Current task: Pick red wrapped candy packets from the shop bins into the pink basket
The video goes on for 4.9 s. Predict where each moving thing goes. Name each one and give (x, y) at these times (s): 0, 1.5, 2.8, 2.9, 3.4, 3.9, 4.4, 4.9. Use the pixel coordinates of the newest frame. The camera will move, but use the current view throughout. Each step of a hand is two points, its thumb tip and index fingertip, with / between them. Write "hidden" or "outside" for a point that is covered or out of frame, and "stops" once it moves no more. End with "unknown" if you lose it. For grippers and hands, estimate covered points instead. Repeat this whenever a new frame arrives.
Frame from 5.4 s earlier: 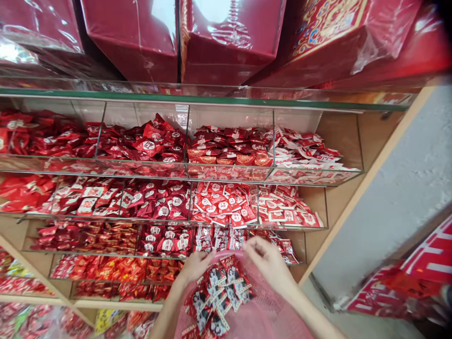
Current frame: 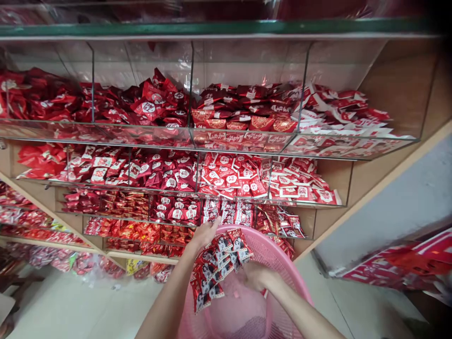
pink plastic basket: (244, 292) (248, 295) (250, 302) (250, 302) (251, 302) (251, 306) stops
red candy packet with white logo: (260, 285) (254, 269) (254, 269) (254, 269) (250, 281) (251, 296) (258, 272) (262, 274)
red candy packet with white logo: hidden (269, 204) (260, 268) (261, 268) hidden hidden hidden hidden
right hand: (247, 289)/(250, 286) (279, 218)/(280, 220) (269, 278)/(259, 261) (269, 279)/(259, 263) (255, 293)/(251, 287) (250, 294)/(244, 277) (260, 260)/(260, 263) (265, 267)/(262, 266)

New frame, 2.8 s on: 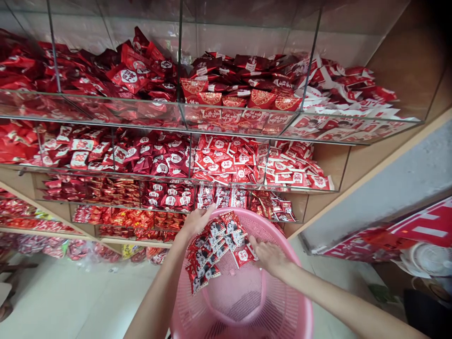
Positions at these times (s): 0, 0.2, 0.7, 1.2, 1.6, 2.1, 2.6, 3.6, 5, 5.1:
pink plastic basket: (242, 282) (242, 282) (243, 282) (242, 286) (242, 286) (242, 288) (237, 278) (241, 275) (198, 277) (200, 276)
red candy packet with white logo: (242, 255) (242, 255) (243, 265) (245, 282) (252, 258) (254, 258) (250, 260) (186, 271) stops
red candy packet with white logo: (252, 250) (253, 251) hidden hidden hidden hidden hidden (196, 267) stops
red candy packet with white logo: hidden hidden hidden hidden hidden hidden hidden (237, 174) (202, 259) (206, 258)
left hand: (215, 205)/(213, 221) (216, 205)/(213, 220) (217, 205)/(214, 223) (215, 206)/(213, 222) (215, 206)/(212, 221) (214, 207)/(211, 225) (214, 208)/(210, 224) (203, 221)/(203, 236) (160, 226)/(163, 233) (162, 226)/(165, 232)
right hand: (260, 259)/(251, 244) (260, 260)/(251, 247) (247, 273)/(243, 268) (242, 276)/(237, 260) (253, 244)/(253, 247) (257, 250)/(254, 249) (257, 252)/(255, 250) (229, 169)/(233, 179) (224, 247)/(222, 254) (224, 248)/(222, 255)

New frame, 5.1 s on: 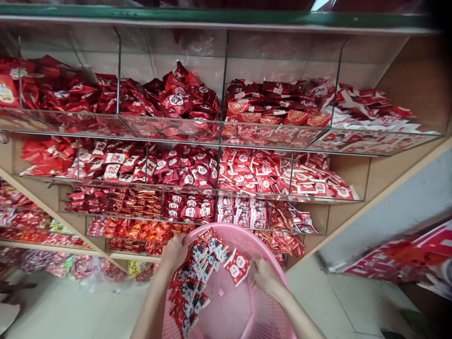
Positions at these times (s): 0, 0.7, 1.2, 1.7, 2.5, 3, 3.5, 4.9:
pink plastic basket: (230, 292) (247, 290) (234, 291) (226, 289) (230, 278) (232, 281) (231, 290) (234, 276)
red candy packet with white logo: (251, 267) (261, 269) stops
left hand: (187, 237)/(188, 243) (212, 235)/(212, 241) (218, 229)/(216, 237) (210, 230)/(211, 230) (213, 224)/(215, 227) stops
right hand: (251, 261)/(251, 269) (285, 260)/(285, 252) (284, 284)/(280, 283) (273, 280)/(270, 275) (277, 198)/(280, 189) (261, 185)/(270, 174) (264, 181)/(279, 167) (247, 187)/(249, 180)

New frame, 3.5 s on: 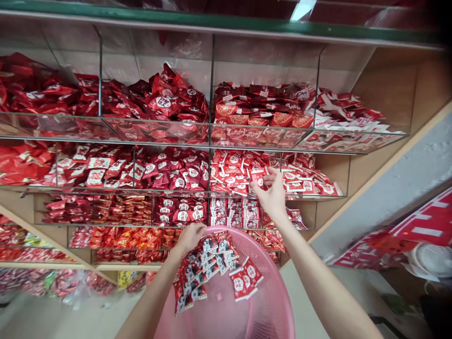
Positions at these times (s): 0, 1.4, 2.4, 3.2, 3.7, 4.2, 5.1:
pink plastic basket: (226, 294) (229, 279) (229, 270) (229, 278) (228, 292) (228, 291) (226, 283)
red candy packet with white logo: hidden hidden (239, 169) (236, 159) (240, 260) (246, 269) (243, 269)
right hand: (254, 182)/(268, 168) (238, 189)/(240, 181) (236, 171)/(233, 168) (242, 165)/(241, 164) (248, 261)/(250, 269) (256, 270)/(251, 274) (247, 246)/(244, 253)

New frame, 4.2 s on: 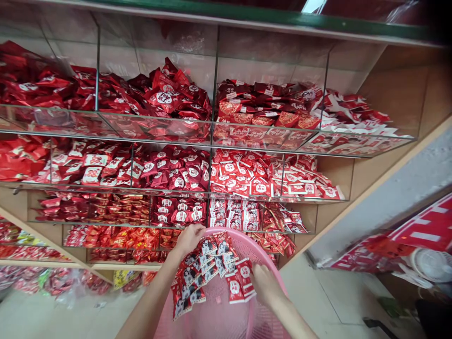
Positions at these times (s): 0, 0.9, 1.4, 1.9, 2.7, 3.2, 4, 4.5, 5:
pink plastic basket: (226, 295) (225, 286) (226, 280) (225, 280) (225, 295) (226, 291) (226, 281) (226, 293) (225, 295)
red candy packet with white logo: hidden hidden hidden (243, 179) (238, 259) (245, 260) stops
red candy packet with white logo: hidden hidden hidden hidden hidden hidden (228, 181) (230, 189) (236, 228)
right hand: (255, 273)/(249, 277) (246, 249)/(243, 255) (235, 185)/(237, 198) (243, 175)/(242, 179) (242, 258)/(251, 269) (249, 254)/(256, 271) (228, 183)/(221, 182) (244, 195)/(242, 197) unknown

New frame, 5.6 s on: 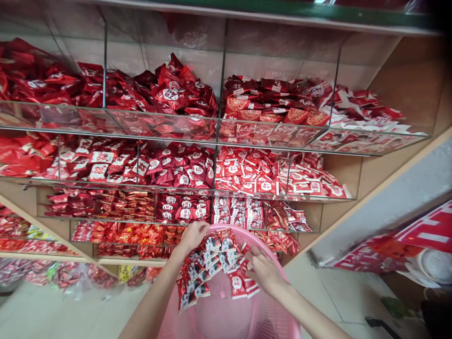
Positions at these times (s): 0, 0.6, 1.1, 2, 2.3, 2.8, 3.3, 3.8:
pink plastic basket: (230, 292) (230, 292) (230, 288) (231, 280) (230, 290) (229, 294) stops
red candy packet with white logo: hidden hidden hidden (237, 168) (239, 182) (226, 276) stops
right hand: (252, 273)/(246, 261) (253, 282)/(243, 262) (247, 225)/(244, 223) (231, 176)/(235, 167) (240, 194)/(237, 182) (230, 295)/(218, 275) (233, 287)/(228, 295) (238, 300)/(227, 295)

